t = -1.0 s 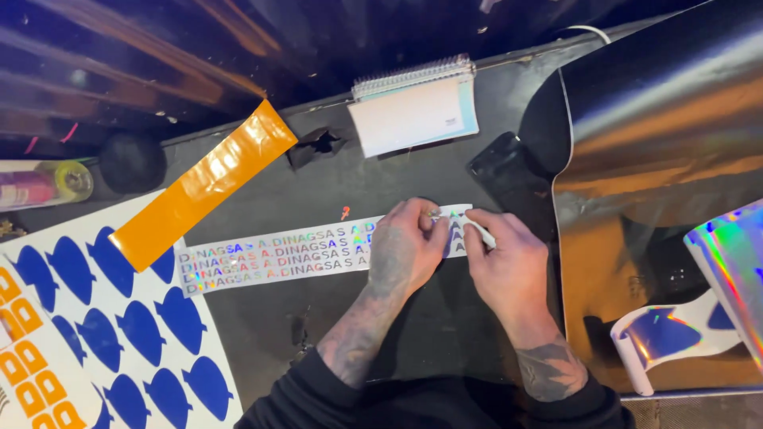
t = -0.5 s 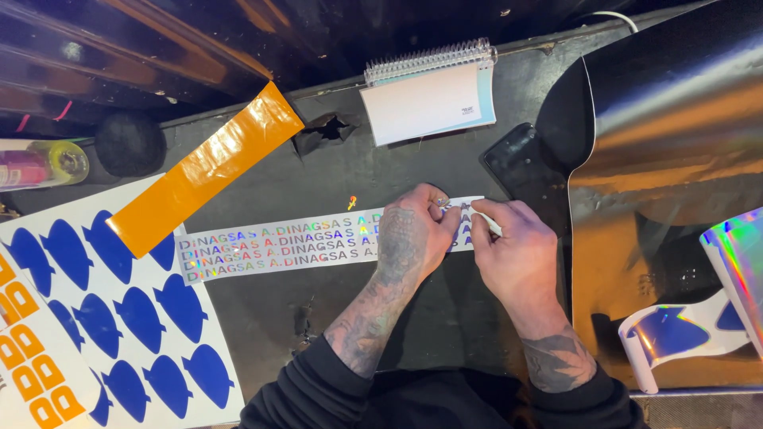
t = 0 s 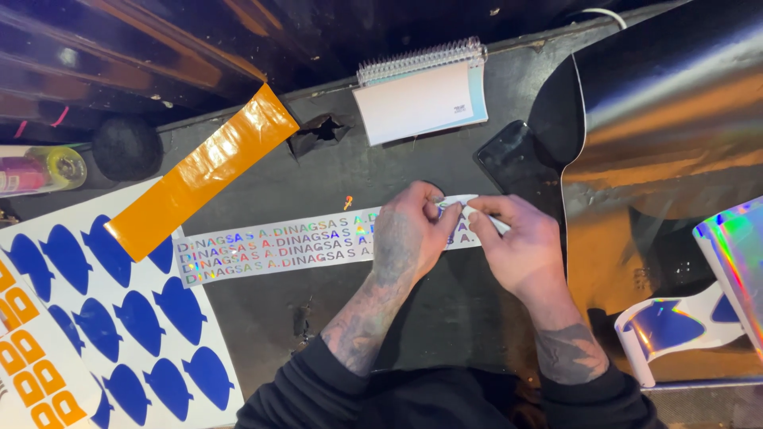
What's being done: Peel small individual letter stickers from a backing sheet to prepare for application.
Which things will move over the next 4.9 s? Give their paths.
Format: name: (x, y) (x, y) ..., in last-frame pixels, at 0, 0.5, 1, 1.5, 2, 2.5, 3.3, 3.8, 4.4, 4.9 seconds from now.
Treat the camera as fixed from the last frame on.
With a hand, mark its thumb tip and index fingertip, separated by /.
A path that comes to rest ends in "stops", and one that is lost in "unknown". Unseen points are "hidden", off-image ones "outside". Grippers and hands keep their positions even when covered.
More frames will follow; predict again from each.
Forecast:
white craft knife: (490, 220) (489, 227) (487, 226) (491, 236) (489, 233) (486, 236) (492, 237) (486, 242) (483, 244) (500, 256)
left hand: (457, 208)/(438, 204) (455, 215)/(444, 208) (455, 217)/(445, 208) (456, 224)/(447, 208) (457, 226)/(452, 208) (454, 222)/(447, 209) (458, 228)/(446, 212) (455, 235)/(449, 216) (457, 235)/(448, 215) (459, 253)/(459, 245)
right hand: (473, 215)/(476, 204) (476, 221)/(478, 210) (473, 222)/(475, 209) (472, 233)/(472, 222) (473, 228)/(475, 215) (473, 230)/(474, 220) (477, 234)/(476, 221) (475, 240)/(475, 229) (472, 241)/(473, 229) (481, 257)/(478, 245)

